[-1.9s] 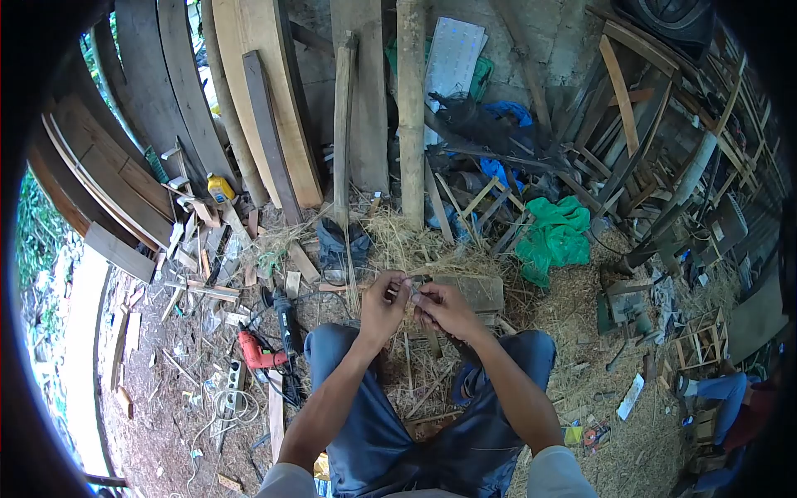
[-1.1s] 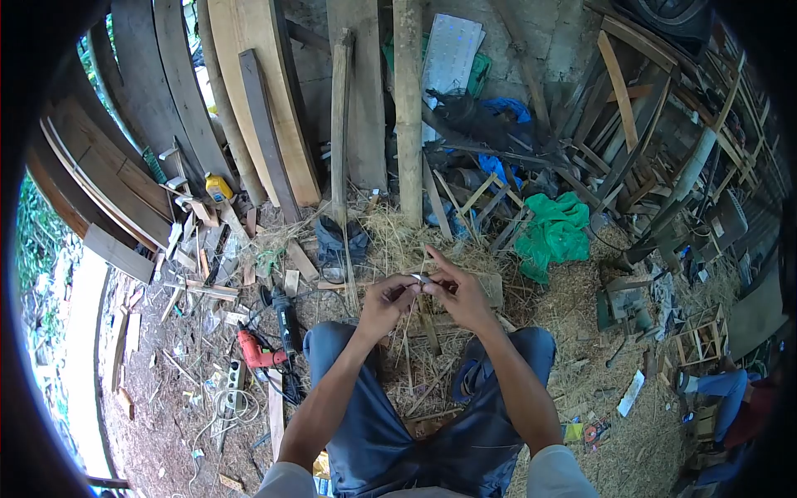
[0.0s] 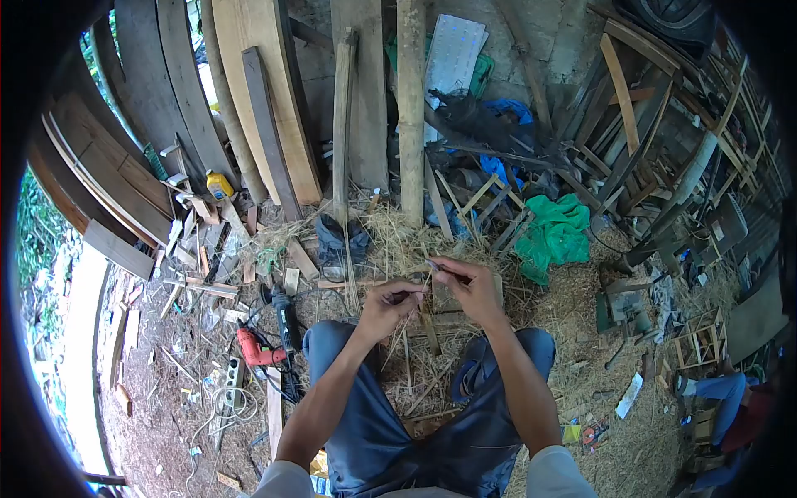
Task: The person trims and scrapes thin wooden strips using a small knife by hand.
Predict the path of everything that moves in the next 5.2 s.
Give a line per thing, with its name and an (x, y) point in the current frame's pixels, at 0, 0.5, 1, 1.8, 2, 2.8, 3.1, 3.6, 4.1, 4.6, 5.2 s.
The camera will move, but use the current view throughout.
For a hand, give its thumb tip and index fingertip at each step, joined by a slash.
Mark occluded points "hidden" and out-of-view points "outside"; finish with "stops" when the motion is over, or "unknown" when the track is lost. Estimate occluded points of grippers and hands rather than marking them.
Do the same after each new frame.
small knife with dark handle: (440, 270) (438, 270) (440, 267) (441, 266) (436, 274) (443, 267) (436, 272) (478, 244) (441, 269) (481, 246) (467, 271)
thin bamboo strip: (415, 303) (415, 302) (418, 300) (421, 300) (417, 303) (421, 300) (417, 299) (424, 290) (422, 290) (422, 285) (427, 283)
right hand: (437, 280)/(436, 255) (437, 278)/(435, 256) (440, 278)/(439, 257) (440, 274)/(438, 259) (437, 282)/(434, 260) (443, 271)/(439, 257) (439, 279)/(435, 261) (472, 250)/(476, 233) (443, 276)/(440, 254) (477, 252)/(478, 239) (453, 273)/(452, 264)

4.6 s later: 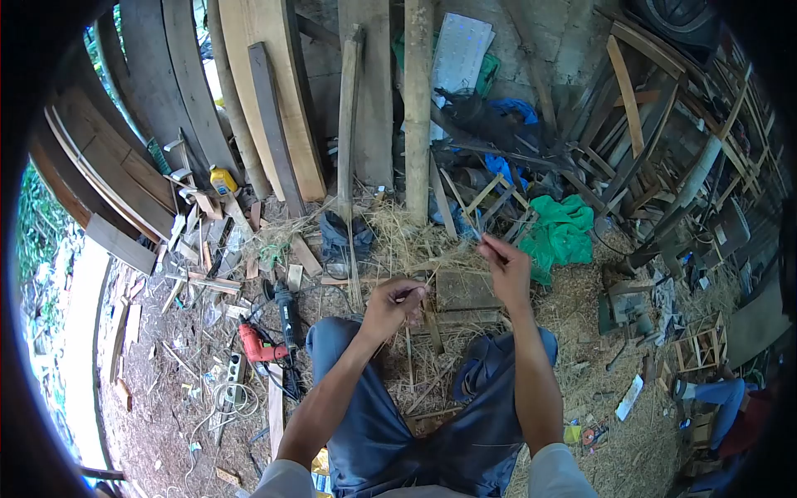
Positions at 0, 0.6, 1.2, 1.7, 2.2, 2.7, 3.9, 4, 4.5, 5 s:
small knife with dark handle: (487, 245) (473, 269) (454, 278) (458, 270) (474, 262) (472, 260) (496, 251) (470, 261) (448, 269) (467, 255)
thin bamboo strip: (428, 283) (434, 281) (437, 281) (439, 280) (436, 275) (436, 269) (436, 270) (439, 271) (440, 277) (442, 268)
right hand: (483, 251)/(484, 237) (460, 272)/(459, 262) (454, 277)/(452, 266) (456, 272)/(451, 269) (472, 264)/(469, 257) (471, 265)/(466, 256) (501, 253)/(492, 250) (474, 263)/(464, 260) (450, 273)/(443, 271) (470, 258)/(460, 255)

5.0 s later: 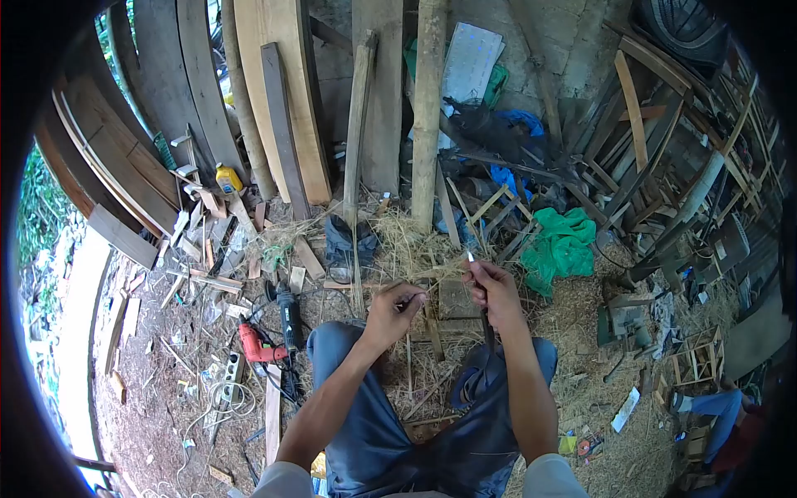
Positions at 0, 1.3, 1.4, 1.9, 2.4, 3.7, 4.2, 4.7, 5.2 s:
small knife with dark handle: (473, 264) (441, 281) (448, 275) (464, 274) (447, 277) (477, 257) (513, 255) (494, 260) (476, 271)
left hand: (421, 298)/(420, 294) (428, 301)/(426, 296) (428, 301)/(427, 296) (420, 297)/(419, 292) (432, 299)/(431, 294) (427, 298)/(424, 295) (419, 295)/(417, 295) (425, 296)/(424, 294) (436, 313)/(434, 310)
right hand: (476, 268)/(467, 264) (443, 284)/(435, 284) (453, 279)/(445, 281) (468, 272)/(459, 271) (452, 281)/(446, 284) (472, 259)/(465, 262) (514, 251)/(504, 255) (491, 259)/(483, 265) (472, 271)/(459, 273)

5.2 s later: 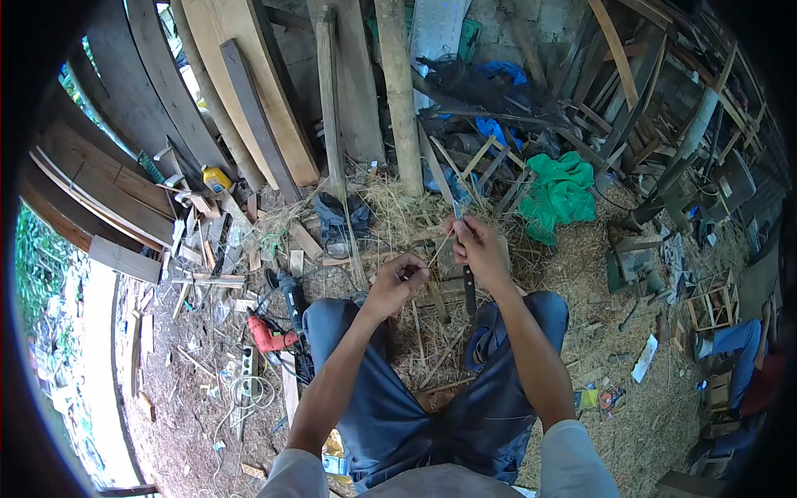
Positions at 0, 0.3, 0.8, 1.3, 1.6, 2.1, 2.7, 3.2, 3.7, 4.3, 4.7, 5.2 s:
small knife with dark handle: (461, 224) (443, 235) (428, 244) (445, 246) (479, 230) (498, 222) (432, 239) (426, 248) (421, 254) (445, 236) (446, 234) (495, 207)
thin bamboo strip: (443, 243) (433, 251) (409, 241) (407, 247) (420, 246) (448, 242) (411, 248) (425, 260) (429, 256) (440, 245) (442, 243) (360, 182)
left hand: (426, 274)/(424, 271) (431, 269)/(430, 265) (402, 250)/(400, 246) (362, 234)/(365, 235) (354, 233)/(358, 234) (412, 270)/(413, 268) (396, 252)/(400, 255) (413, 263)/(411, 262) (416, 264)/(413, 261) (413, 273)/(409, 269) (414, 269)/(412, 265) (356, 248)/(358, 247)
right hand: (456, 224)/(443, 228) (437, 234)/(432, 240) (426, 251)/(428, 251) (437, 259)/(439, 253) (465, 237)/(467, 232) (478, 218)/(475, 221) (426, 246)/(422, 237) (429, 253)/(422, 247) (426, 260)/(423, 259) (451, 242)/(454, 241) (452, 239)/(453, 239) (494, 206)/(483, 220)

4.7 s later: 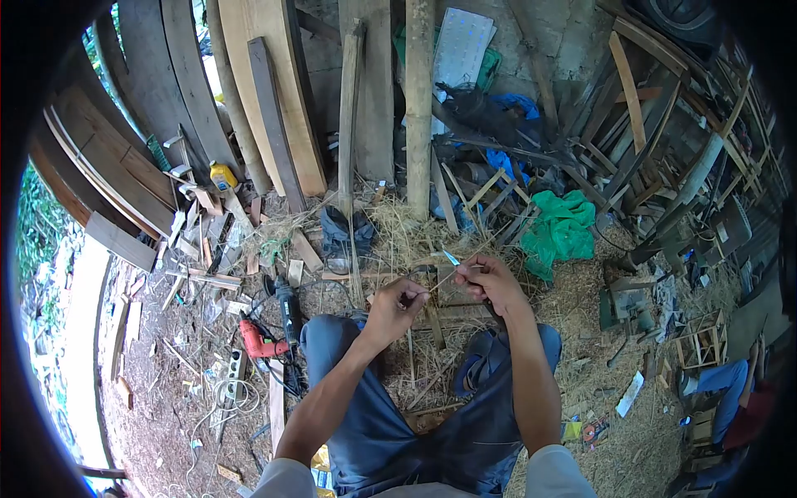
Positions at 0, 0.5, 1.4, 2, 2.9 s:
small knife with dark handle: (457, 264) (506, 242) (351, 237) (367, 277) (426, 300)
thin bamboo strip: (453, 273) (380, 204) (327, 221) (351, 242) hidden
left hand: (424, 295)/(422, 291) (369, 268)/(371, 268) (336, 248)/(338, 247) (349, 279)/(347, 277) (385, 285)/(385, 282)
right hand: (462, 269)/(464, 270) (505, 242)/(493, 254) (339, 241)/(343, 244) (357, 277)/(359, 279) (418, 281)/(417, 288)

